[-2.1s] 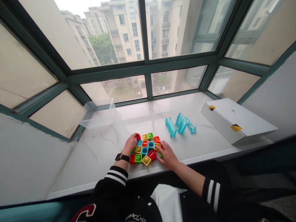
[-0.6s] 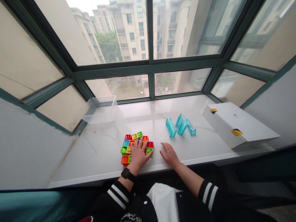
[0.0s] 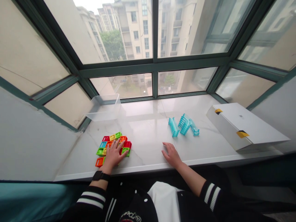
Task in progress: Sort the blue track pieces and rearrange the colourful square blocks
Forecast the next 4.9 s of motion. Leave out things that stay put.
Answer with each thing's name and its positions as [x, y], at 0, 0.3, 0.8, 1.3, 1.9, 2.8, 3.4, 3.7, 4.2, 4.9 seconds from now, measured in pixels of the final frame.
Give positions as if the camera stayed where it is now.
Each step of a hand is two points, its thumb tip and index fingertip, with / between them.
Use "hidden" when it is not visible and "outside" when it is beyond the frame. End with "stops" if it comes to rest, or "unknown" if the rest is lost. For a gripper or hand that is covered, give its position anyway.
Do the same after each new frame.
stack of straight blue track pieces: [174, 128] [174, 128] [174, 128] [174, 128] [173, 125] [171, 125] [154, 142] [155, 143] stops
left hand: [126, 150]/[124, 141] [127, 150]/[125, 141] [156, 156]/[158, 147] [162, 146]/[163, 146] [160, 128]/[162, 129] [170, 125]/[172, 126] [154, 143]/[153, 140] [154, 145]/[151, 140] [149, 145]/[147, 145] [161, 153]/[160, 144]
right hand: [164, 150]/[162, 143] [163, 150]/[162, 144] [165, 150]/[162, 144] [176, 131]/[175, 126] [173, 126]/[174, 120] [170, 130]/[173, 123] [155, 147]/[156, 137] [160, 145]/[161, 137] [163, 146]/[164, 138] [163, 144]/[163, 137]

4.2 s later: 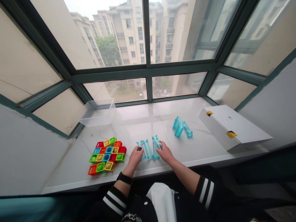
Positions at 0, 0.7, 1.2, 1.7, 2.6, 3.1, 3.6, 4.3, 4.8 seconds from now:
stack of straight blue track pieces: [149, 149] [148, 148] [151, 149] [153, 155] stops
stack of curved blue track pieces: [178, 126] [178, 126] [178, 126] [178, 126] [178, 127] [166, 131] [150, 137] [150, 145] [151, 147]
left hand: [144, 149]/[142, 149] [156, 157]/[155, 148] [157, 159]/[155, 150] [156, 151]/[155, 145] [176, 120]/[177, 125] unknown
right hand: [158, 149]/[159, 141] [158, 147]/[159, 140] [162, 154]/[162, 144] [173, 143]/[171, 140] unknown

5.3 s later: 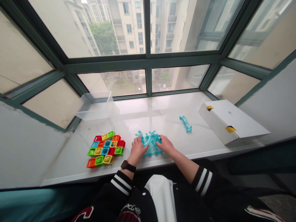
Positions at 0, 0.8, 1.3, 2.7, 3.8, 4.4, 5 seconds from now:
long arched blue track piece: [186, 124] [186, 124] [186, 124] [186, 124] [186, 124] [186, 124] [176, 123]
long arched blue track piece: [185, 125] [185, 125] [185, 125] [185, 125] [185, 125] [185, 125] [176, 124]
left hand: [147, 145]/[140, 135] [137, 143]/[135, 131] [141, 140]/[137, 130] [138, 142]/[146, 135] [145, 140]/[142, 131] [139, 147]/[137, 138] [135, 149]/[135, 146]
right hand: [156, 143]/[158, 136] [160, 142]/[159, 135] [153, 141]/[150, 135] [153, 143]/[147, 138] [155, 133]/[152, 133] [169, 127]/[166, 124] [178, 130]/[177, 127]

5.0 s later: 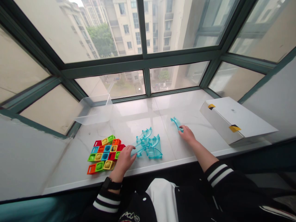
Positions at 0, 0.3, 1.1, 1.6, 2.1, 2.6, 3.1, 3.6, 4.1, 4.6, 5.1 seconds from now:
long arched blue track piece: [178, 124] [159, 132] [141, 143] [149, 131] [165, 135] [166, 136] [166, 137] [160, 148] [162, 137] [152, 137] [152, 138]
long arched blue track piece: [177, 125] [158, 133] [139, 144] [135, 138] [132, 137] [139, 137] [133, 143] stops
left hand: [135, 153]/[136, 150] [137, 152]/[138, 153] [142, 144]/[140, 138] [137, 140]/[138, 135] [132, 140]/[132, 136] [135, 138]/[137, 136] [139, 152]/[137, 148] [135, 155]/[137, 154] [135, 154]/[135, 154] stops
right hand: [180, 131]/[179, 128] [166, 141]/[164, 137] [149, 150]/[146, 144] [154, 139]/[153, 135] [169, 142]/[168, 139] [170, 145]/[168, 141] [170, 145]/[168, 141] [168, 151]/[165, 150] [167, 144]/[165, 142] [156, 143]/[155, 140] [155, 145]/[154, 142]

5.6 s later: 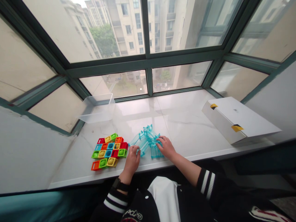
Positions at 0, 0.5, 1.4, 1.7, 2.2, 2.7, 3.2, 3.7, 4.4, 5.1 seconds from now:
left hand: [139, 150]/[140, 148] [140, 148]/[138, 140] [139, 142]/[139, 139] [136, 143]/[135, 139] [137, 146]/[133, 140] [137, 151]/[133, 147] [146, 133]/[147, 130] [152, 121]/[153, 120] [133, 102]/[138, 106] [153, 126]/[151, 128]
right hand: [157, 143]/[156, 140] [156, 146]/[156, 138] [155, 145]/[154, 137] [152, 145]/[151, 137] [155, 147]/[155, 136] [163, 151]/[162, 141] [157, 145]/[156, 143] [127, 167]/[137, 156] [136, 171]/[142, 168] [116, 184]/[124, 178]

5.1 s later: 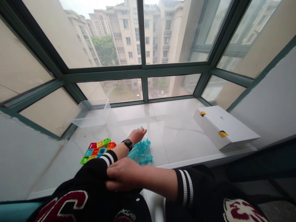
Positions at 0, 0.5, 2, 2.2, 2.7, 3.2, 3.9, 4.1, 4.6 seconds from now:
long arched blue track piece: hidden hidden [144, 139] [144, 139] [145, 139] [152, 136] [155, 142] [155, 142] [147, 151]
left hand: [146, 132]/[145, 134] [132, 116]/[133, 120] [132, 155]/[129, 146] [133, 156]/[129, 147] [140, 161]/[141, 157] [138, 156]/[139, 156] [139, 160]/[142, 156] [142, 162]/[143, 155] [135, 149]/[134, 142]
right hand: [104, 189]/[113, 183] [111, 205]/[121, 196] [159, 153]/[157, 148] [156, 148]/[154, 142] [149, 145]/[148, 140] [159, 140]/[157, 141] [163, 148]/[160, 149] [163, 149]/[160, 151] [156, 159]/[155, 149]

